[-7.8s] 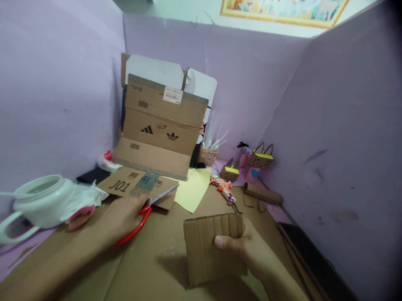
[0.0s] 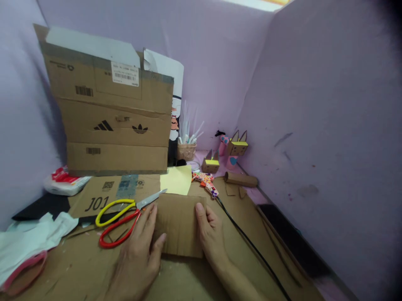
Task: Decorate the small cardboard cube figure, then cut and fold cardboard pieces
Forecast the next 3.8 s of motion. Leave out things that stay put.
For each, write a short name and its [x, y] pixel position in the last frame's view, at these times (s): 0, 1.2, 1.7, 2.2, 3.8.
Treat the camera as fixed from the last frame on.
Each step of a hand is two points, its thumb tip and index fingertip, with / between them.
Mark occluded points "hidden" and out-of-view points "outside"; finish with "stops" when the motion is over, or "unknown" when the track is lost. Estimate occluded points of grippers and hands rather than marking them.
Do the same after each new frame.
folded brown cardboard piece: [178, 225] [169, 241] [163, 243] [158, 241] [177, 255]
left hand: [160, 233]/[157, 207] [152, 262]/[173, 240] [161, 244]/[171, 223] [159, 236]/[166, 217] [175, 244]/[172, 256]
right hand: [197, 204]/[191, 214] [196, 209]/[189, 204] [190, 245]/[197, 235] [177, 281]/[167, 275] [215, 247]/[207, 248]

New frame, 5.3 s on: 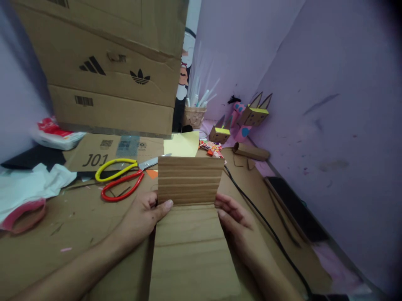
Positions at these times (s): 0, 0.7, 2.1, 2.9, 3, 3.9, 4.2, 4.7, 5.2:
folded brown cardboard piece: [188, 213] [197, 236] [192, 213] [168, 223] [167, 225] [171, 216] [183, 208] [191, 204] [195, 200]
left hand: [178, 201]/[177, 205] [153, 215]/[182, 210] [175, 205]/[173, 209] [141, 200]/[155, 201] [139, 201]/[154, 204] [152, 183]/[145, 201] [159, 188]/[151, 204] [160, 187]/[146, 206] [159, 185]/[147, 205]
right hand: [218, 207]/[214, 193] [248, 204]/[238, 198] [218, 204]/[221, 186] unknown

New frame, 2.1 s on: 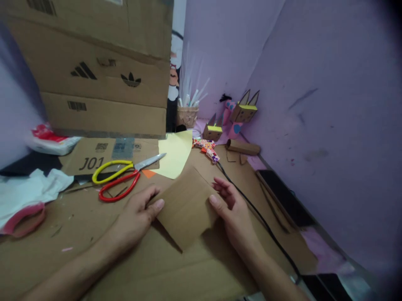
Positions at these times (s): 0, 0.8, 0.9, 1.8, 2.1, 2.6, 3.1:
folded brown cardboard piece: [186, 207] [160, 214] [159, 215] [165, 209] [177, 203] [184, 198] [189, 195]
left hand: [170, 201]/[168, 204] [135, 196]/[148, 196] [133, 196]/[147, 198] [146, 181]/[140, 198] [153, 186]/[147, 201] stops

